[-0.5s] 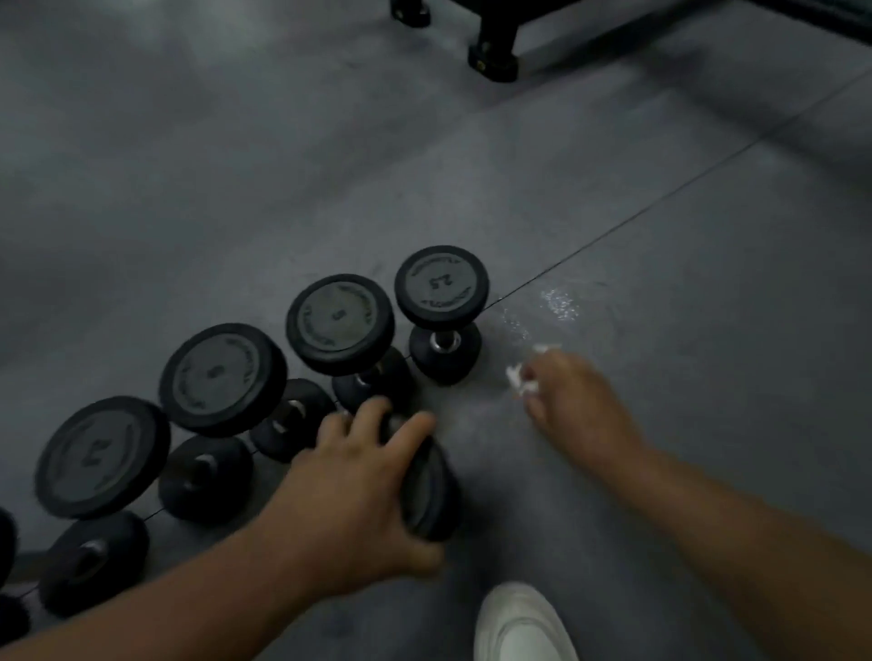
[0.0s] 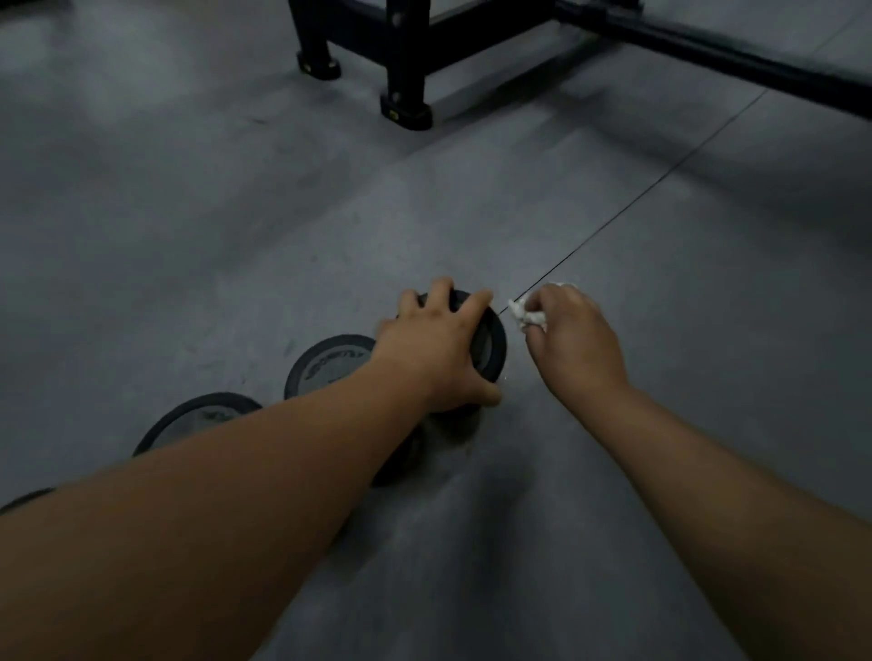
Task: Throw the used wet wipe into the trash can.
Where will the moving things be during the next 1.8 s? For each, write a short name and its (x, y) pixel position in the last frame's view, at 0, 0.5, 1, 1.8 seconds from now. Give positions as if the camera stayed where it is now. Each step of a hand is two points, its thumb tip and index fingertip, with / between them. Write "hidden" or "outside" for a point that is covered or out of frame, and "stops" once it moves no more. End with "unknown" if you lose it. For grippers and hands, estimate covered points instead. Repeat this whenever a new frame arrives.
crumpled white wet wipe: (529, 313) (514, 302) hidden hidden
left hand: (497, 394)/(487, 290) (475, 388)/(448, 288) unknown
right hand: (529, 321)/(531, 313) (524, 304)/(515, 294) unknown

